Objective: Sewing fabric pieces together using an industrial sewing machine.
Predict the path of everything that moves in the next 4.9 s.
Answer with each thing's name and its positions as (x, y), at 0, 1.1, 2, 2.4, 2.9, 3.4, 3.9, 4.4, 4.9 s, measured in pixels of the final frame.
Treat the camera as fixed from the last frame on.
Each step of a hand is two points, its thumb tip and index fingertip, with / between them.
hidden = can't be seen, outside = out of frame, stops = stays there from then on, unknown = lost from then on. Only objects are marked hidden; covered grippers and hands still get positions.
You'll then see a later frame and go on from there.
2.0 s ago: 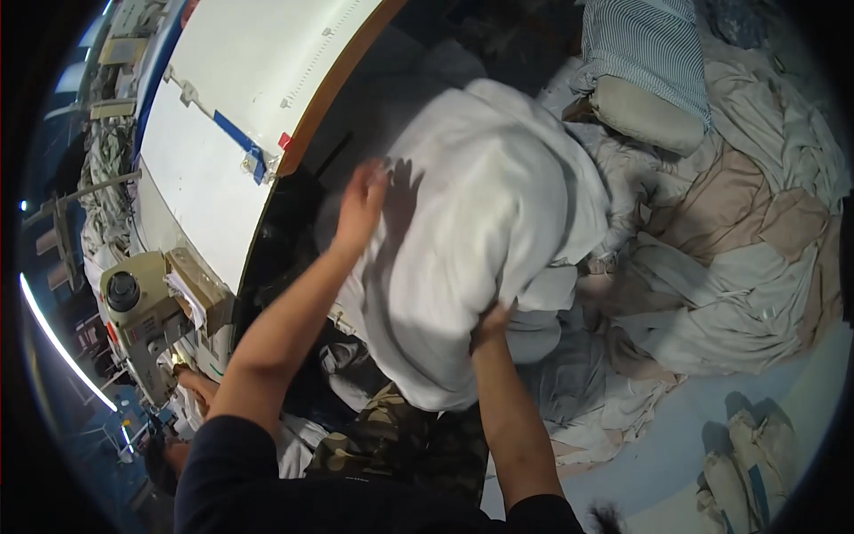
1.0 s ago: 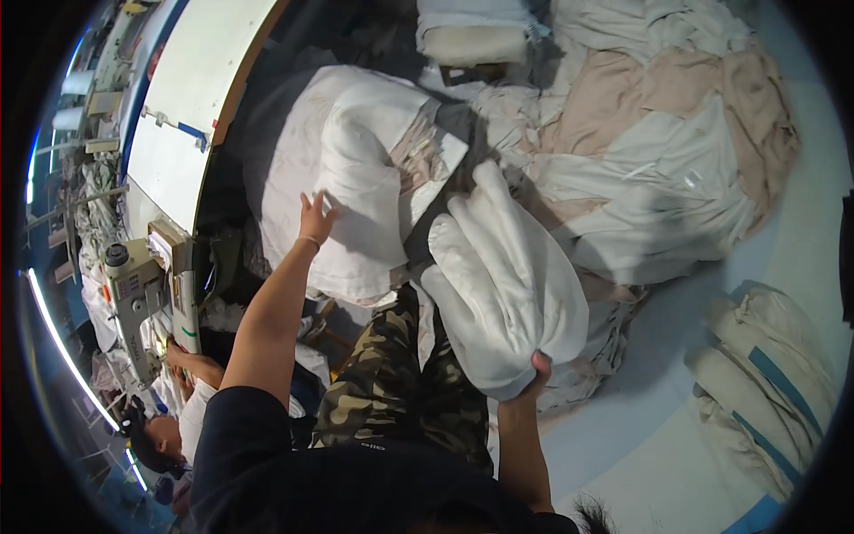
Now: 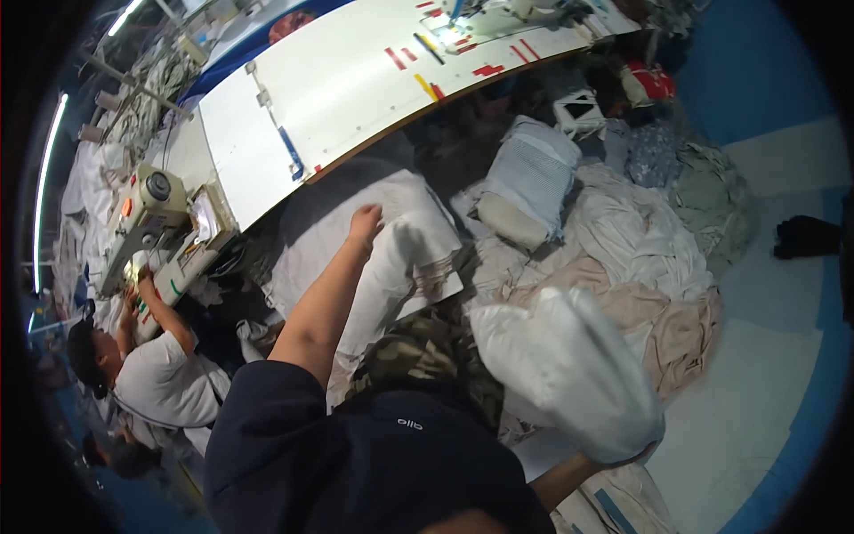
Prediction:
white folded fabric bundle: (571, 367) (542, 191) (527, 189) (508, 164) stops
white floral fabric pieces with pink trim: (380, 254) (380, 254) (380, 254) (384, 250) (384, 247) (382, 238) (379, 231) (385, 236) (381, 228)
left hand: (381, 203)/(382, 203) (444, 334)/(449, 334) (474, 317)/(478, 314) (465, 312)/(469, 308) (410, 288)/(409, 289) (438, 292)/(436, 296) (445, 267)/(429, 265) (355, 241)/(350, 230) (419, 250)/(403, 246)
right hand: (647, 436)/(657, 415) (588, 160)/(579, 163) (556, 187)/(555, 184) (473, 246)/(482, 240) (398, 156)/(389, 159) (458, 235)/(462, 232) (428, 242)/(432, 243) (450, 231)/(452, 225) (418, 227)/(431, 238)

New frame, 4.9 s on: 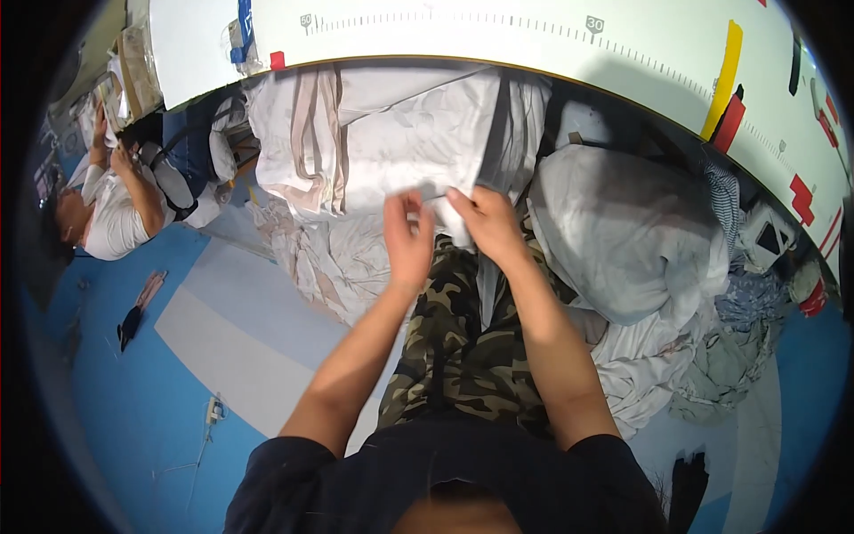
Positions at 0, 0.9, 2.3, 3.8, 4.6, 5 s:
white floral fabric pieces with pink trim: (400, 140) (407, 135) (410, 131) (423, 115) stops
left hand: (430, 215)/(414, 189) (461, 220)/(449, 191) (437, 218)/(426, 181) (439, 208)/(434, 192) (426, 207)/(413, 183) (416, 206)/(410, 180)
right hand: (448, 193)/(458, 208) (457, 182)/(460, 190) (425, 185)/(429, 181) (441, 188)/(450, 196) (424, 191)/(431, 196) (486, 183)/(494, 184)

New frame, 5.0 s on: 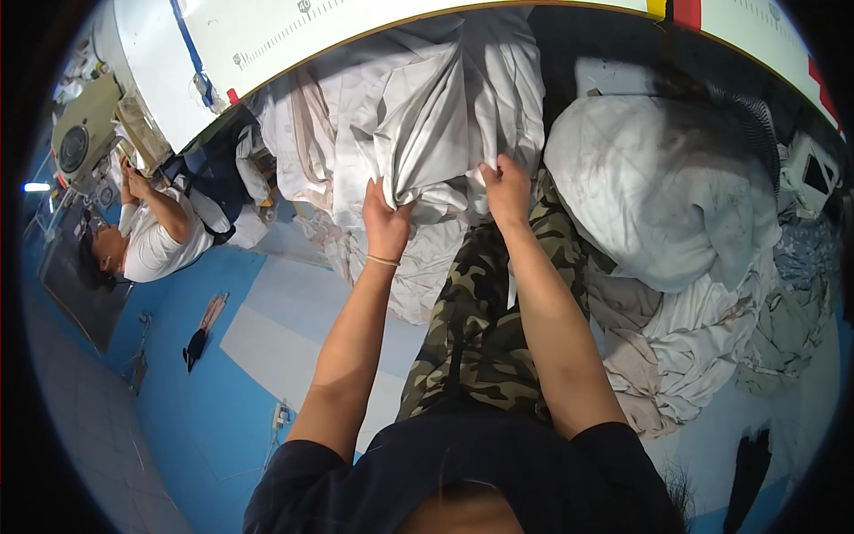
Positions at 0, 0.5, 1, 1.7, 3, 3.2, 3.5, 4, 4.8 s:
white floral fabric pieces with pink trim: (414, 113) (410, 109) (413, 111) (415, 117) (354, 139) (368, 131) (389, 128) (369, 149) (418, 136)
left hand: (413, 199)/(401, 177) (419, 187)/(397, 165) (397, 204)/(381, 179) (408, 212)/(393, 189) (400, 161)/(407, 157) (465, 165)/(457, 164) (514, 162)/(498, 161) (513, 181)/(505, 170) (515, 220)/(517, 214)
right hand: (485, 164)/(495, 163) (415, 187)/(419, 183) (485, 152)/(499, 156) (448, 195)/(455, 173) (485, 31)/(463, 22) (504, 74)/(490, 61) (488, 38)/(479, 32) (407, 85)/(407, 83) outside

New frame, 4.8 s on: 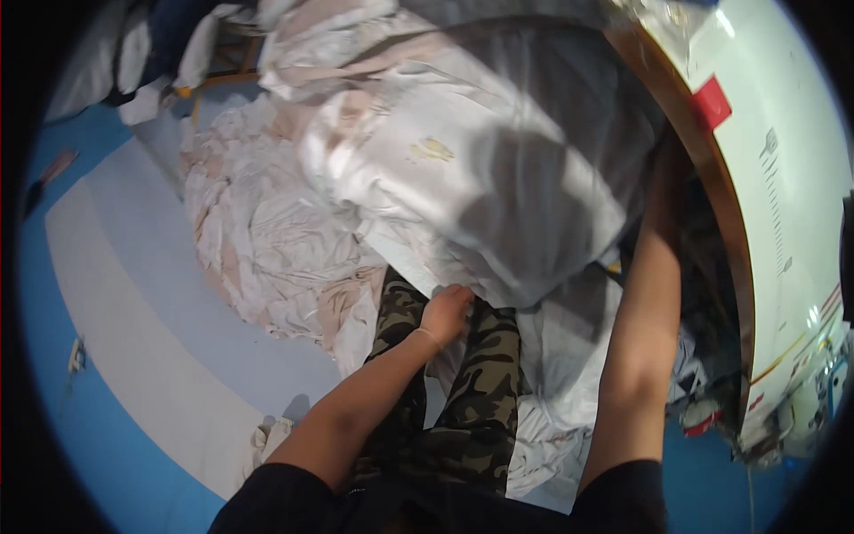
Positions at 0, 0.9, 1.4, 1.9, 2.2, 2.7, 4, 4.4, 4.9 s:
white folded fabric bundle: (574, 344) (574, 344) (574, 344) (652, 363) (680, 395) (668, 402) (383, 527) outside hidden
white floral fabric pieces with pink trim: (467, 167) (531, 193) (651, 192) stops
left hand: (463, 305)/(467, 300) (439, 196)/(468, 178) (532, 266)/(545, 265) (600, 311)/(607, 310) (647, 384)/(689, 385) (638, 446)/(645, 452) unknown
right hand: (661, 118)/(674, 110) (588, 257)/(596, 254) (554, 379)/(565, 381) (630, 389)/(651, 392) (653, 408)/(671, 407) (606, 410)/(624, 418) (584, 408)/(598, 405) outside unknown

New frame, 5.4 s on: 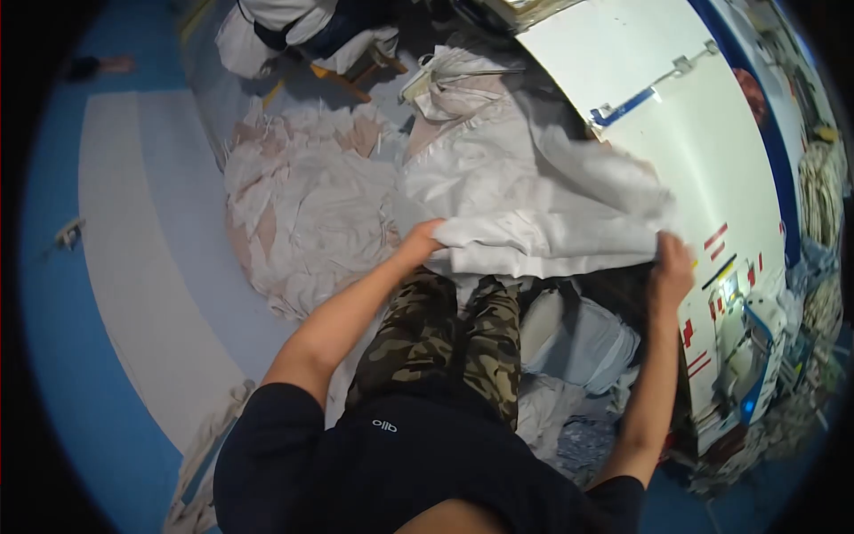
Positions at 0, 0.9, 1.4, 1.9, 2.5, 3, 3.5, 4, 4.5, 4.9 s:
white folded fabric bundle: (547, 214) (504, 192) (538, 192) (627, 222) stops
stool with blue striped cushion: (580, 340) (580, 340) (580, 340) (577, 322) (561, 329) (582, 331) stops
left hand: (449, 244)/(453, 230) (506, 136)/(493, 122) (523, 113)/(528, 88) (684, 244)/(713, 237) (659, 252)/(696, 247) (658, 251)/(692, 247) (661, 229)/(693, 230) (671, 219)/(698, 224) (689, 268)/(688, 285) (702, 266)/(695, 278)
right hand: (668, 256)/(663, 233) (573, 206)/(584, 191) (586, 265)/(607, 256) (581, 307)/(600, 299) (574, 327)/(595, 325) (541, 321)/(541, 320) (542, 289)/(534, 288) (598, 268)/(592, 253) (616, 249)/(609, 241) (632, 273)/(630, 270)

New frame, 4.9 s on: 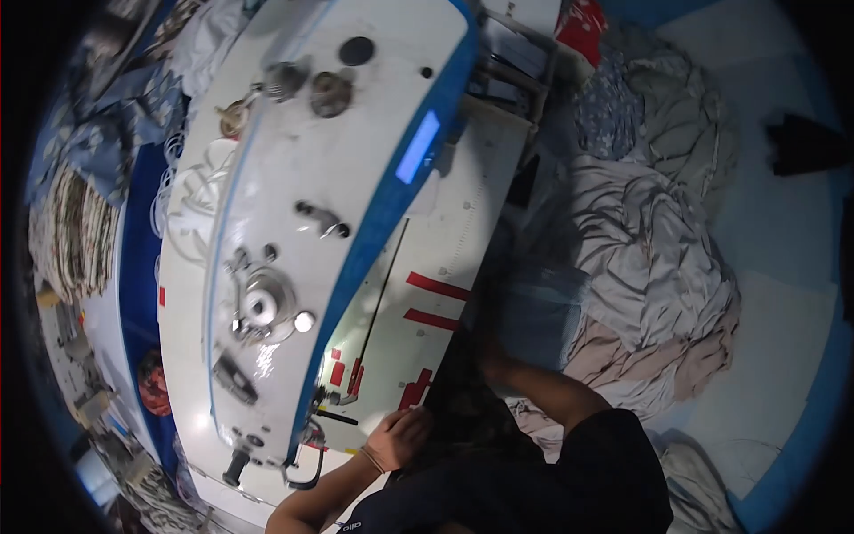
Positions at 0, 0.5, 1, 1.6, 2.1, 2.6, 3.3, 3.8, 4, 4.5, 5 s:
stool with blue striped cushion: (536, 318) (528, 323) (527, 318) (516, 299) (506, 283) stops
slim dark pen: hidden hidden hidden hidden hidden hidden (537, 63) (594, 137) (585, 150) (566, 158) (570, 145)
left hand: (416, 440)/(429, 422) (420, 451)/(430, 433) (425, 447)/(435, 431) (444, 433)/(445, 423) (447, 430)/(450, 416) (403, 418)/(398, 413) (433, 427)/(428, 421) outside outside outside outside
right hand: (464, 354)/(460, 339) (440, 352)/(434, 339) (428, 332)/(420, 321) (471, 307)/(463, 300) (559, 197)/(545, 197) (516, 96)/(517, 85) (539, 83)/(539, 72) (580, 134)/(577, 126) (577, 147)/(574, 142) (562, 156)/(560, 152) (551, 140)/(548, 133)

